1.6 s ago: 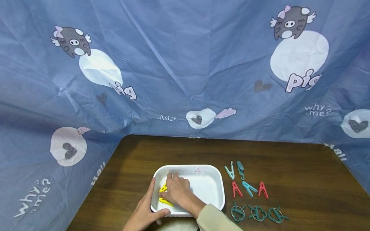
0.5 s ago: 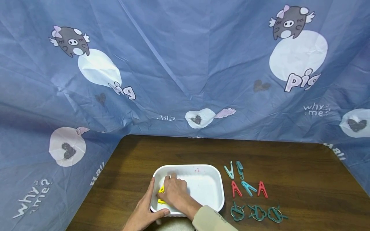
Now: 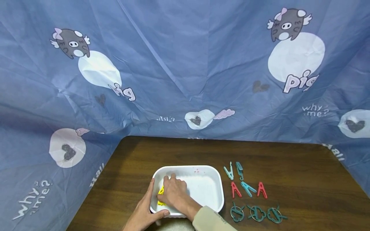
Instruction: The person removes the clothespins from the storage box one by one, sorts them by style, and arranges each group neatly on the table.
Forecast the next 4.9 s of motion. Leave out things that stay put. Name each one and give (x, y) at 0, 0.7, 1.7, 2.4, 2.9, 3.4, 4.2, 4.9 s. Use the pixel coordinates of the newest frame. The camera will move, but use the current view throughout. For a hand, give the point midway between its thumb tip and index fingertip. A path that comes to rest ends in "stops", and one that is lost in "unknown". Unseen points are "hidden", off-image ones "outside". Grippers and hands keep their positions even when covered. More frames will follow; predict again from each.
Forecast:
yellow clothespin: (162, 191) (167, 187) (178, 180) (200, 173) (227, 164) (244, 164) (275, 174) (274, 190)
right hand: (163, 186) (167, 184) (176, 175) (195, 169) (220, 160) (237, 160) (266, 170) (265, 184)

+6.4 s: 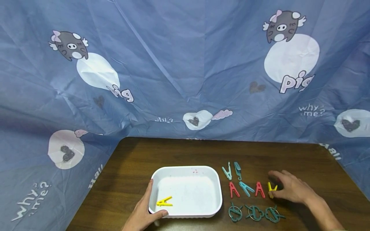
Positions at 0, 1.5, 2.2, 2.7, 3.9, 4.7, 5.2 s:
right hand: (262, 180) (218, 161) (189, 170) (174, 182) (167, 197) (166, 196) (169, 194)

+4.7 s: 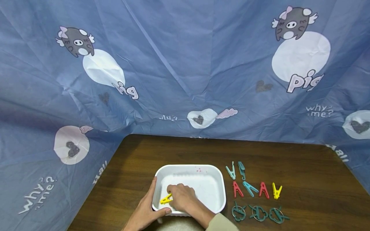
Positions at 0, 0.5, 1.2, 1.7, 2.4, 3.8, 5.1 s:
yellow clothespin: (166, 200) (170, 195) (177, 188) (186, 182) (213, 173) (282, 174) (295, 193)
right hand: (169, 194) (172, 192) (178, 185) (186, 180) (210, 171) (276, 172) (288, 192)

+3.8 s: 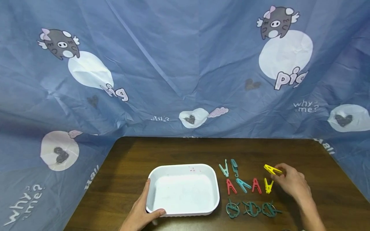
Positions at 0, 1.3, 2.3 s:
yellow clothespin: (272, 169) (285, 187) (284, 189)
right hand: (267, 168) (279, 187) unknown

